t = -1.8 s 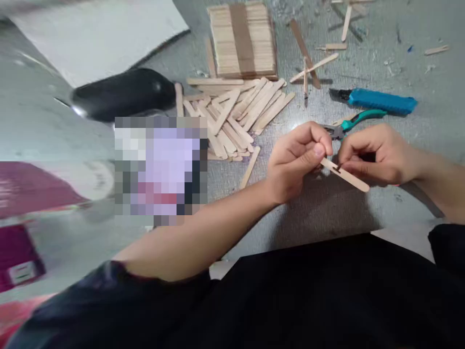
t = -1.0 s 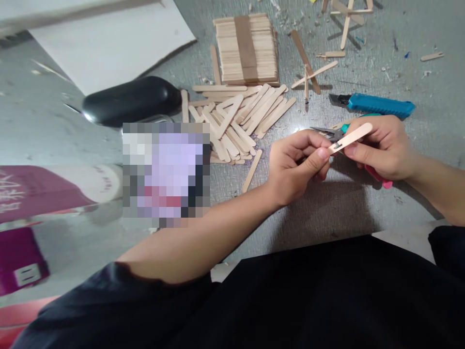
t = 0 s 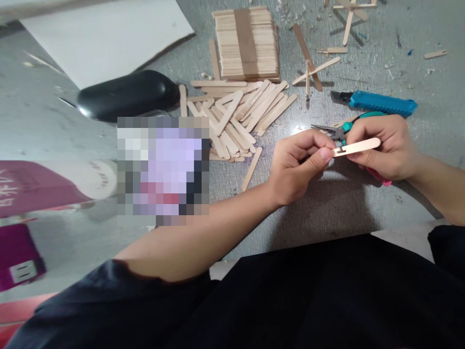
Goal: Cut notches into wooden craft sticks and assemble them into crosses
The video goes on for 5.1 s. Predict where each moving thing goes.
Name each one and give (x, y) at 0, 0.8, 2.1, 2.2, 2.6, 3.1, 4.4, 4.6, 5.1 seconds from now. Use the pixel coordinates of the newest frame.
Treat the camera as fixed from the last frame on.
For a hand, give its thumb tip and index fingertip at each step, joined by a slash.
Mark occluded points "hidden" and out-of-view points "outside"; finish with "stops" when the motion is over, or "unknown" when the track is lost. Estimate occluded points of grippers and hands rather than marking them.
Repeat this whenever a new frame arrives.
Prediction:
notched wooden craft stick: (349, 148) (345, 161) (350, 155) (349, 151) (347, 147) (345, 152) (347, 154) (346, 154) (346, 160)
pink utility knife: (372, 173) (366, 151) (381, 171) (378, 171) (374, 149) (376, 152) (379, 154) (375, 161) (375, 152)
left hand: (346, 152)/(331, 161) (348, 162)/(329, 170) (349, 155)/(332, 166) (349, 153)/(331, 163) (348, 152)/(329, 161) (345, 153)/(327, 163) (348, 155)/(328, 166) (347, 152)/(329, 165) (348, 158)/(328, 168)
right hand: (339, 168)/(353, 162) (336, 174)/(348, 168) (340, 169)/(354, 165) (338, 169)/(351, 163) (335, 166)/(345, 158) (335, 165)/(347, 165) (341, 172)/(344, 162) (343, 164)/(339, 158) (336, 177)/(348, 172)

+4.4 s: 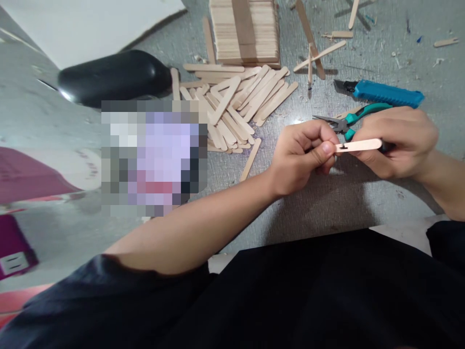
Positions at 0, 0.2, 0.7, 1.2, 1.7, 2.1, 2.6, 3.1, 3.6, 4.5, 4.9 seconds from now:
notched wooden craft stick: (351, 146) (351, 146) (350, 153) (354, 157) (353, 147) (353, 141) (349, 151) (356, 163) (354, 150) (351, 139) (352, 145)
pink utility knife: (384, 147) (380, 154) (381, 145) (391, 165) (380, 137) (381, 144) (379, 144) (390, 169) (384, 169) (375, 153) (381, 145)
left hand: (354, 147)/(331, 159) (353, 143)/(332, 158) (353, 150)/(330, 162) (357, 156)/(335, 164) (355, 145)/(332, 159) (352, 140)/(334, 155) (351, 146)/(330, 160) (357, 162)/(336, 167) (356, 147)/(334, 159) (351, 146)/(329, 156) (348, 153)/(327, 158)
right hand: (344, 165)/(347, 155) (346, 157)/(342, 151) (339, 171)/(350, 166) (346, 159)/(355, 162) (341, 163)/(354, 155) (343, 151)/(348, 151) (338, 166)/(351, 163) (345, 170)/(357, 167) (348, 159)/(356, 155) (344, 157)/(342, 149) (344, 153)/(345, 156)

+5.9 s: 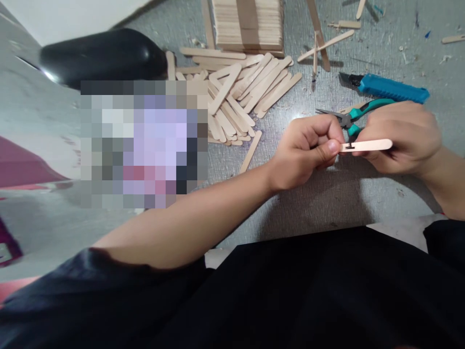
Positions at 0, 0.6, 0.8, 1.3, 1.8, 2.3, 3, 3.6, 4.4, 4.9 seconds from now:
notched wooden craft stick: (360, 146) (359, 145) (359, 146) (360, 140) (360, 137) (358, 138) (360, 153) (360, 156) (340, 121) (359, 157)
pink utility knife: (378, 153) (375, 155) (375, 156) (376, 152) (378, 150) (373, 151) (393, 148) (391, 160) (386, 130) (368, 126)
left hand: (363, 143)/(336, 155) (359, 148)/(333, 158) (359, 150)/(335, 158) (359, 142)/(331, 151) (358, 146)/(329, 152) (358, 144)/(329, 152) (361, 159)/(334, 160) (361, 158)/(338, 163) (331, 129)/(322, 136) (343, 155)/(344, 162)
right hand: (354, 154)/(344, 150) (346, 157)/(353, 148) (350, 151)/(357, 149) (349, 157)/(357, 150) (347, 155)/(353, 148) (347, 155)/(350, 146) (352, 157)/(355, 160) (358, 162)/(346, 153) (389, 71)/(378, 105) (364, 92)/(363, 114)

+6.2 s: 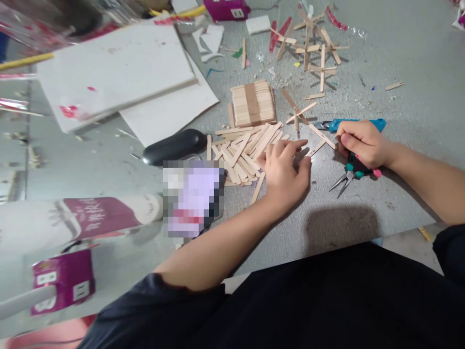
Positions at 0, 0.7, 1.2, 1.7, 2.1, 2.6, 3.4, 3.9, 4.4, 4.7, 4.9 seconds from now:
pink utility knife: (352, 155) (356, 145) (329, 194) (317, 221) (316, 225) (315, 224) (332, 166) (339, 162) (337, 151) (342, 154) (329, 162)
plain wooden craft stick: hidden hidden (289, 131) (293, 151) (296, 152) (289, 150) (306, 157) (300, 155) (299, 149) (306, 154) (312, 159)
left hand: (306, 158)/(308, 148) (264, 152)/(262, 154) (298, 142)/(288, 141) (296, 158)/(300, 167) (303, 161)/(293, 158) (299, 157)/(289, 154) (312, 168)/(305, 159) (305, 164)/(291, 163) (301, 156)/(294, 150) (307, 162)/(301, 167) (314, 169)/(306, 176)
right hand: (336, 140)/(344, 149) (355, 105)/(351, 118) (327, 208)/(325, 189) (306, 224)/(325, 212) (310, 232)/(328, 219) (316, 219)/(325, 218) (322, 164)/(325, 167) (324, 161)/(332, 168) (327, 152)/(332, 155) (325, 162)/(332, 163) (318, 166)/(330, 167)

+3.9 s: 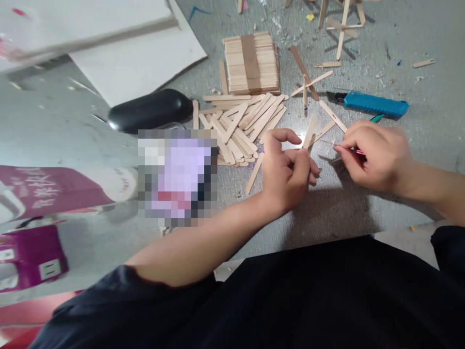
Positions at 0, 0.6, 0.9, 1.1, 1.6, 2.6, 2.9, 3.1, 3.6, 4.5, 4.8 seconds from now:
pink utility knife: (352, 150) (351, 137) (356, 141) (340, 149) (339, 155) (343, 175) (342, 178) (339, 178) (341, 161) (332, 158) (332, 157)
plain wooden craft stick: (308, 138) (309, 130) (317, 137) (323, 144) (324, 149) (330, 170) (330, 171) (330, 170) (324, 154) (308, 147) (308, 147)
left hand: (313, 148)/(297, 146) (312, 138)/(301, 132) (319, 146)/(308, 152) (326, 156)/(313, 163) (329, 158)/(313, 168) (340, 184)/(314, 184) (344, 186)/(311, 187) (342, 182)/(315, 187) (332, 161)/(320, 185) (314, 150)/(310, 181) (313, 150)/(311, 181)
right hand: (335, 147)/(342, 156) (341, 137)/(344, 142) (338, 149)/(341, 151) (329, 153)/(338, 155) (329, 157)/(333, 159) (322, 165)/(334, 175) (327, 170)/(330, 174) (328, 174)/(327, 176) (330, 170)/(344, 169) (322, 161)/(325, 158) (326, 159)/(332, 164)

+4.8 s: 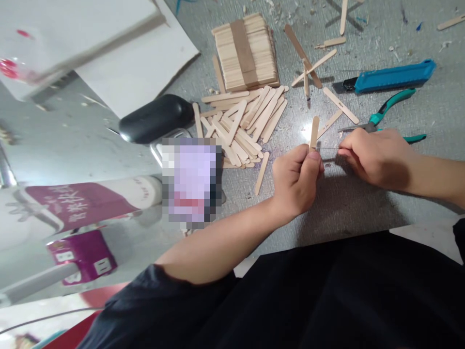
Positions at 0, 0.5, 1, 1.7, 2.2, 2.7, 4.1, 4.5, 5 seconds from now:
pink utility knife: (341, 149) (342, 151) (344, 139) (343, 149) (356, 129) (362, 130) (342, 143) (339, 147) (336, 149)
plain wooden craft stick: (314, 142) (317, 142) (293, 136) (303, 142) (322, 146) (325, 150) (319, 150) stops
left hand: (319, 145)/(319, 177) (319, 149)/(310, 175) (299, 142)/(293, 176) (306, 149)/(306, 177) (321, 153)/(312, 184) (324, 154)/(306, 183) (308, 143)/(299, 167) (305, 146)/(295, 165) (304, 146)/(296, 166)
right hand: (335, 152)/(341, 157) (350, 152)/(343, 154) (347, 144)/(344, 144) (338, 152)/(341, 157) (346, 133)/(348, 140) (347, 131)/(335, 125) (337, 144)/(339, 148) stops

